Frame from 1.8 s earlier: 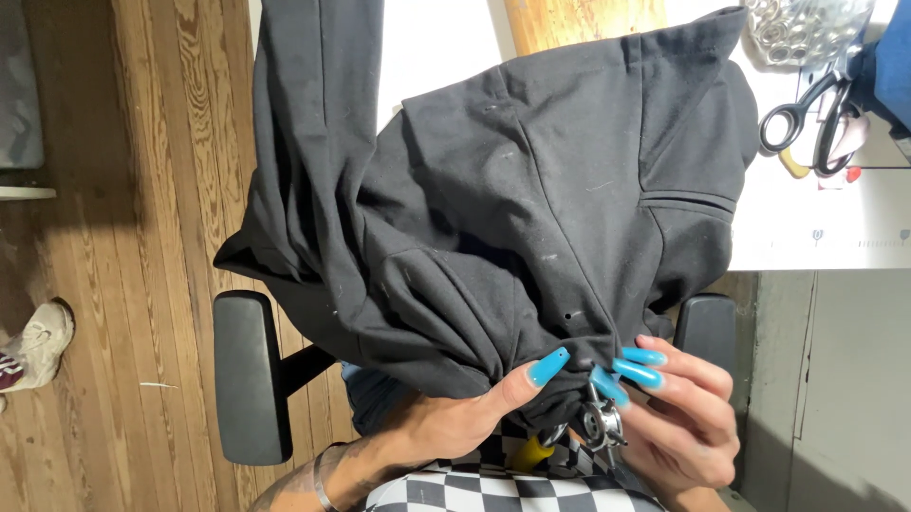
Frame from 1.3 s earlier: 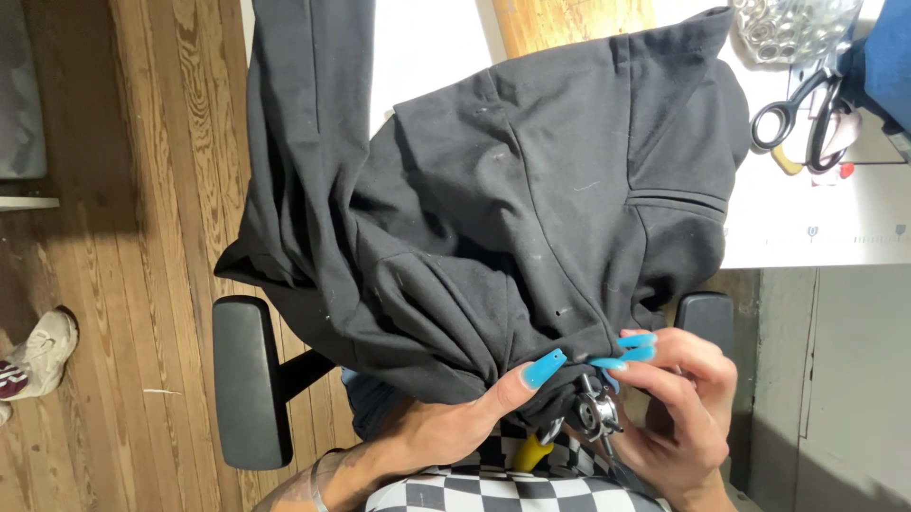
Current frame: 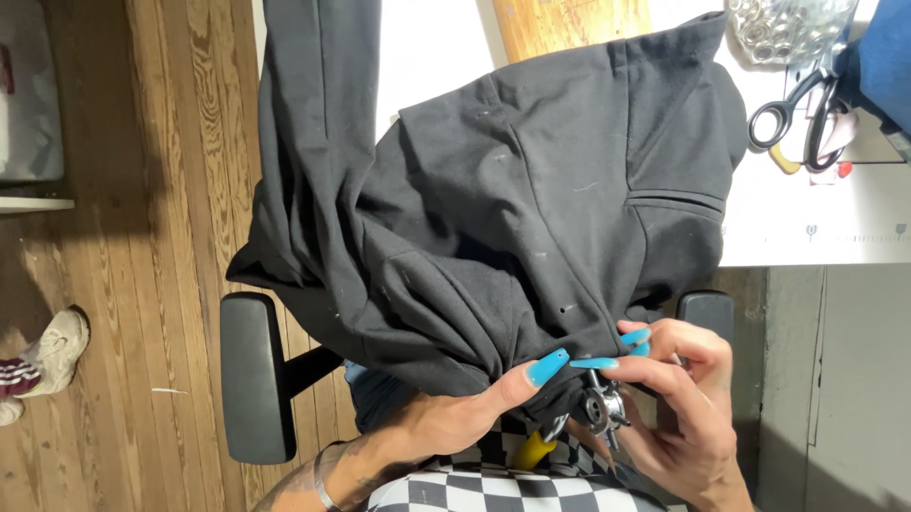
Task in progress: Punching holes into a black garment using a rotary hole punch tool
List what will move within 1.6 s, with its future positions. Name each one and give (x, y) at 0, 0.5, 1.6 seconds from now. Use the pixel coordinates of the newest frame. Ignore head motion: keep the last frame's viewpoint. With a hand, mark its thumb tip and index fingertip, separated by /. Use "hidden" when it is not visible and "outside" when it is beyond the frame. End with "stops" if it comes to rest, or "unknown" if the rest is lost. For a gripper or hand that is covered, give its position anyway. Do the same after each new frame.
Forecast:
rotary hole punch with yellow handles: (564, 421) (571, 425) (573, 437)
left hand: (548, 360)/(539, 323) (551, 359)/(564, 329) (551, 379)/(568, 335)
right hand: (633, 382)/(609, 366) (662, 393)/(652, 361) (631, 388)/(613, 362)

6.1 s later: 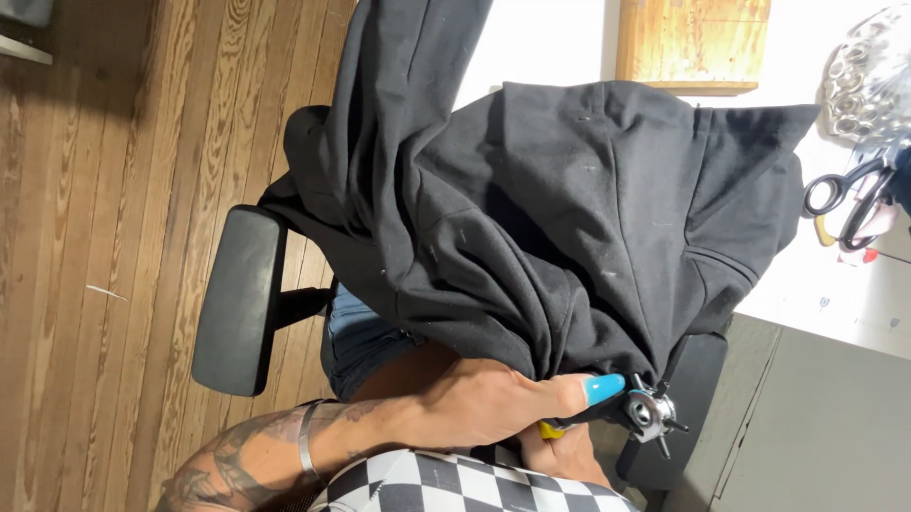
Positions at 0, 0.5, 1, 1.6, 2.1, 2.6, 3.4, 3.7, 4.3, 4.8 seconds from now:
black garment: (524, 220) (528, 220) (529, 227) (545, 220) (538, 220) (544, 219) (538, 221) (538, 220) (533, 226) (524, 229)
rotary hole punch with yellow handles: hidden hidden hidden (587, 422) (580, 420) (588, 420) (580, 420) (578, 420) (578, 428) (571, 430)
left hand: (611, 392)/(517, 401) (587, 379)/(513, 419) (588, 389)/(537, 443) (586, 373)/(542, 410) (588, 374)/(522, 400) (596, 374)/(577, 385) (578, 371)/(513, 371) (576, 368)/(555, 371) (578, 374)/(580, 364) (578, 378)/(564, 380)

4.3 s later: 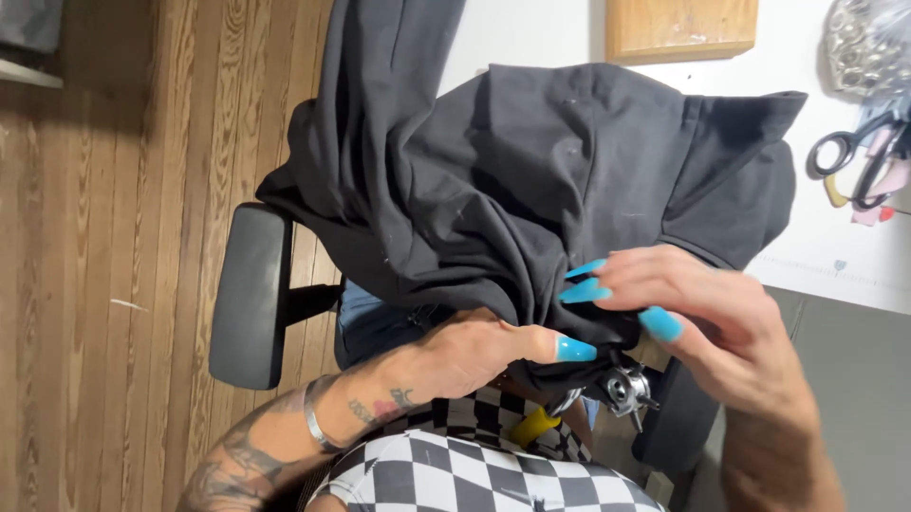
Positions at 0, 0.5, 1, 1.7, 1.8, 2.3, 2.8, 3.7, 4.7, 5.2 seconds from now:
black garment: (518, 202) (510, 206) (517, 206) (517, 204) (516, 203) (504, 205) (494, 206) (499, 198) stops
left hand: (572, 345)/(576, 337) (570, 348)/(561, 354) (575, 348)/(594, 338) (561, 342)/(578, 341) (558, 345)/(566, 360) (549, 333)/(562, 344) (560, 342)/(545, 390) (538, 328)/(568, 349) (544, 316)/(474, 371) (557, 345)/(500, 358)
right hand: (648, 316)/(603, 309) (590, 336)/(576, 322) (658, 326)/(661, 301) (623, 350)/(737, 353) (623, 356)/(728, 364) (573, 437)/(589, 405) (507, 422)/(514, 416) (512, 409)/(506, 366) (517, 407)/(519, 350) (511, 399)/(519, 346)

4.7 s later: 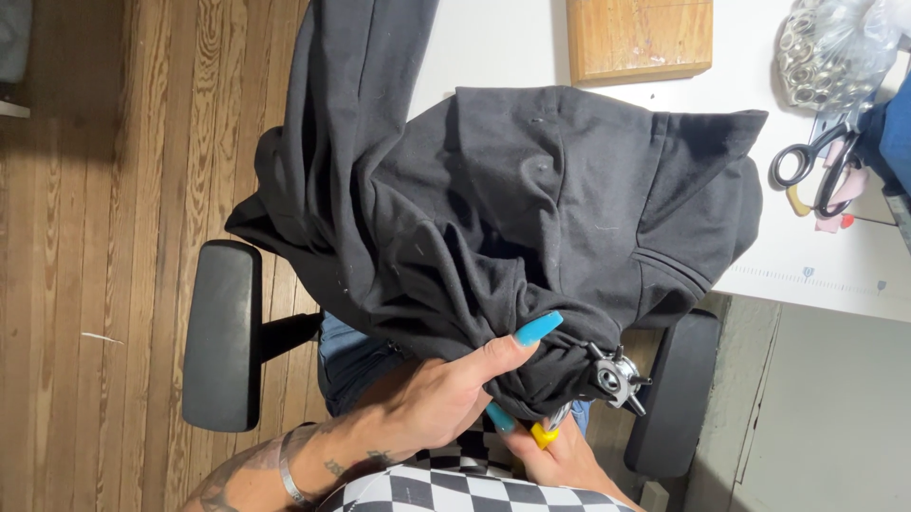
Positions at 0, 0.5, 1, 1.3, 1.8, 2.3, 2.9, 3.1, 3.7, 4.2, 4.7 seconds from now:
black garment: (484, 220) (487, 224) (484, 227) (486, 226) (497, 225) (509, 227) (522, 226) (517, 221) (507, 228) (504, 227) (491, 232)
rotary hole punch with yellow handles: (567, 408) (559, 405) (557, 408) (564, 410) (566, 406) (558, 404) (562, 402) (564, 404) (558, 402) (555, 394) (558, 394)
left hand: (531, 340)/(461, 402) (546, 370)/(488, 385) (545, 368)/(489, 403) (544, 374)/(471, 409) (543, 368)/(495, 404) (544, 364)/(554, 372) (567, 356)/(558, 332) (546, 351)/(529, 361) (544, 346)/(508, 293) (537, 347)/(517, 308) (547, 357)/(531, 320)
right hand: (509, 430)/(509, 371) (503, 422)/(508, 367) (501, 427)/(503, 377) (500, 429)/(502, 382) (511, 428)/(504, 400) (513, 420)/(511, 397) (512, 415)/(515, 407) (511, 412)/(515, 408) (503, 416)/(516, 424) (502, 402)/(527, 423) (508, 401)/(520, 399)

